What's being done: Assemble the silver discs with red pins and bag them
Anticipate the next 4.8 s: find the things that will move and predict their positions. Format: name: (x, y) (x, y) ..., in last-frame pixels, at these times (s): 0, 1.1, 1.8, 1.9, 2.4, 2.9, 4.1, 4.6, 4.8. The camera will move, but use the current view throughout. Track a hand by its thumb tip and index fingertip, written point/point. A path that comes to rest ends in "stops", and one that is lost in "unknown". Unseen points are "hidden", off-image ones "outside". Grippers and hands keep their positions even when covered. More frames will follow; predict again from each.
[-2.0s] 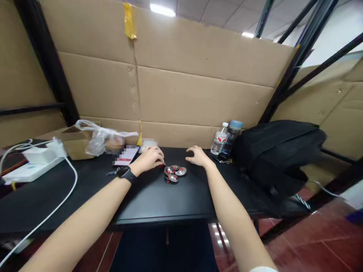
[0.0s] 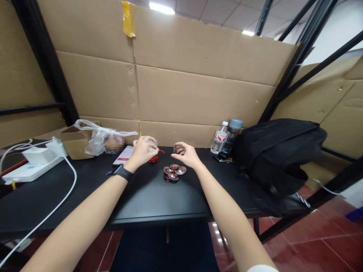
silver disc: (175, 150) (193, 159) hidden hidden hidden hidden hidden hidden hidden
silver disc: (175, 167) (175, 167) (174, 167) (175, 166) (166, 155) (171, 153) hidden hidden hidden
silver disc: (181, 171) (181, 171) (181, 171) (181, 171) (181, 171) (181, 171) (180, 169) (170, 155) (169, 153)
red pin: hidden hidden hidden (173, 166) (167, 156) (167, 152) hidden hidden hidden
left hand: (158, 150)/(157, 152) (145, 159)/(149, 158) (154, 153)/(159, 153) (157, 152)/(162, 153) (166, 155)/(166, 155) (163, 153)/(161, 154) (158, 154)/(159, 155) (168, 159)/(170, 159) (169, 154)/(169, 154)
right hand: (172, 156)/(174, 146) (192, 164)/(192, 157) (176, 170)/(175, 168) (174, 163)/(174, 164) (169, 154)/(169, 150) (168, 161)/(166, 147) (180, 169)/(178, 164) (173, 155)/(172, 154) (170, 154)/(169, 152)

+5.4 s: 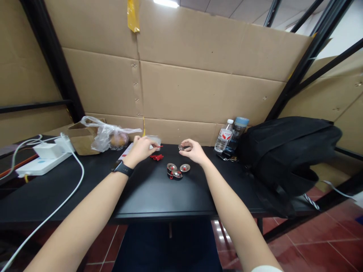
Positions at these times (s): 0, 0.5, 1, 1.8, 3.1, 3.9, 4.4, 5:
silver disc: (181, 148) (197, 158) hidden hidden hidden hidden hidden hidden
silver disc: (185, 168) (185, 168) (185, 168) (175, 160) (197, 157) hidden hidden hidden
silver disc: (171, 167) (171, 167) (171, 167) (171, 167) (171, 167) (172, 162) (173, 150) (197, 156)
red pin: (159, 147) (155, 157) hidden hidden hidden hidden hidden hidden
red pin: hidden hidden (185, 169) (177, 163) (157, 154) hidden hidden hidden
red pin: hidden hidden hidden hidden hidden (172, 162) (169, 151) (148, 161)
left hand: (157, 149)/(158, 149) (155, 157)/(156, 158) (159, 152)/(162, 152) (174, 159)/(175, 161) (159, 153)/(159, 153) (171, 160)/(172, 161) (167, 149)/(165, 150) (142, 159)/(145, 157)
right hand: (180, 153)/(182, 146) (196, 161)/(196, 155) (192, 168)/(185, 163) (177, 158)/(177, 158) (202, 157)/(199, 155) (181, 159)/(180, 153) (171, 155)/(171, 149) (197, 154)/(196, 152)

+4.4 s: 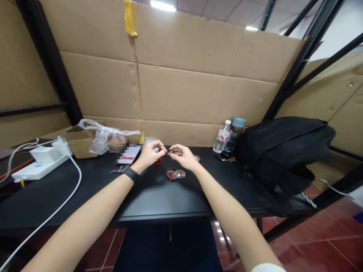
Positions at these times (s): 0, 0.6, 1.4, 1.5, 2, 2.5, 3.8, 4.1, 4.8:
silver disc: (172, 151) (196, 157) hidden hidden hidden hidden hidden hidden hidden
silver disc: (180, 174) (180, 174) (178, 174) (178, 174) (175, 156) (178, 151) hidden hidden hidden
silver disc: (171, 175) (171, 175) (171, 175) (171, 175) (171, 175) (171, 175) (173, 157) (175, 154) (195, 157)
red pin: (167, 153) (147, 163) hidden hidden hidden hidden hidden hidden hidden
red pin: (171, 175) (171, 175) (171, 175) (171, 175) (171, 175) (171, 175) (171, 157) (169, 154) (157, 159)
left hand: (165, 150)/(163, 151) (141, 161)/(144, 158) (156, 158)/(156, 158) (159, 157)/(158, 157) (167, 159)/(168, 157) (161, 156)/(162, 157) (169, 158)/(171, 158) (165, 156)/(166, 156) (156, 160)/(156, 162)
right hand: (170, 156)/(170, 150) (196, 154)/(195, 153) (185, 182)/(178, 171) (183, 183)/(178, 172) (174, 164)/(175, 153) (176, 157)/(177, 149) (172, 166)/(170, 150) (174, 160)/(172, 149) (193, 162)/(194, 156)

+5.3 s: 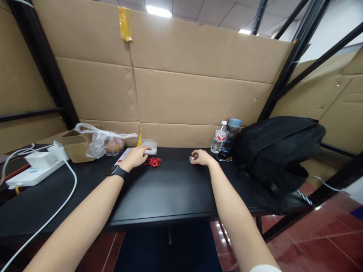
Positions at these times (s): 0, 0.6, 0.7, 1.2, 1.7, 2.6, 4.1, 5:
silver disc: (192, 159) (192, 158) (193, 158) (193, 159) (193, 158) (169, 152) (170, 153) (174, 161)
red pin: hidden hidden hidden hidden (157, 164) (166, 154) (168, 152) (176, 157)
left hand: (147, 154)/(151, 150) (152, 154)/(151, 154) (152, 154)/(151, 154) (156, 156)/(157, 154) (157, 165)/(156, 165) (167, 154)/(167, 156) (168, 153)/(168, 154) (172, 164)/(173, 153)
right hand: (192, 164)/(192, 155) (192, 164)/(191, 156) (193, 164)/(191, 156) (193, 163)/(190, 155) (193, 162)/(191, 155) (168, 159)/(170, 148) (171, 155)/(169, 157) (177, 156)/(177, 158)

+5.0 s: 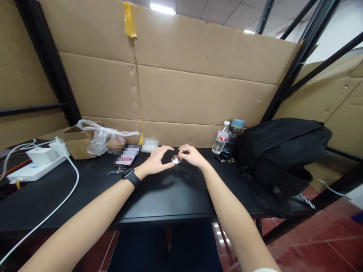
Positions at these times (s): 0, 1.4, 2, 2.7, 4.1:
silver disc: hidden (195, 159) (174, 151) (170, 152) (173, 167)
silver disc: (176, 160) (182, 173) stops
red pin: (178, 156) (185, 170) stops
red pin: hidden (169, 163) (169, 153) (169, 152) (170, 164)
left hand: (174, 163)/(175, 152) (169, 163)/(168, 165) (169, 153)/(169, 154) (167, 153)/(168, 153) (172, 165)/(173, 167)
right hand: (179, 156)/(179, 158) (195, 163)/(193, 158) (174, 159)/(175, 148) (169, 156)/(172, 154) (184, 175)/(181, 172)

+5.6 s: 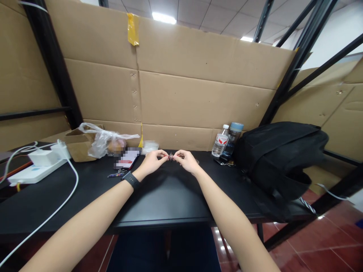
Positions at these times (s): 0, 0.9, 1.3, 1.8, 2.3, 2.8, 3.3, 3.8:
silver disc: (170, 157) (172, 157) (179, 154) (188, 147) (189, 163) (188, 166) (182, 164) (180, 163)
silver disc: (172, 157) (174, 157) (181, 154) (191, 147) (191, 164) (190, 166) (184, 164) (182, 163)
red pin: (175, 157) (178, 157) (184, 154) (194, 147) hidden hidden hidden hidden
red pin: (168, 157) (169, 157) (176, 154) hidden hidden hidden hidden hidden
small clear plastic bag: hidden (152, 149) (159, 150) (168, 150) (178, 164) (178, 165) (178, 166) (179, 169)
left hand: (169, 157)/(168, 159) (153, 152)/(155, 149) (146, 153)/(147, 154) (162, 153)/(163, 154) (178, 178)/(181, 176) (178, 179)/(185, 177) (178, 180)/(184, 179) (171, 174)/(180, 170)
right hand: (173, 157)/(175, 159) (171, 163)/(172, 154) (177, 159)/(177, 150) (186, 151)/(187, 143) (188, 174)/(186, 165) (186, 177)/(189, 172) (185, 172)/(182, 166) (180, 166)/(179, 161)

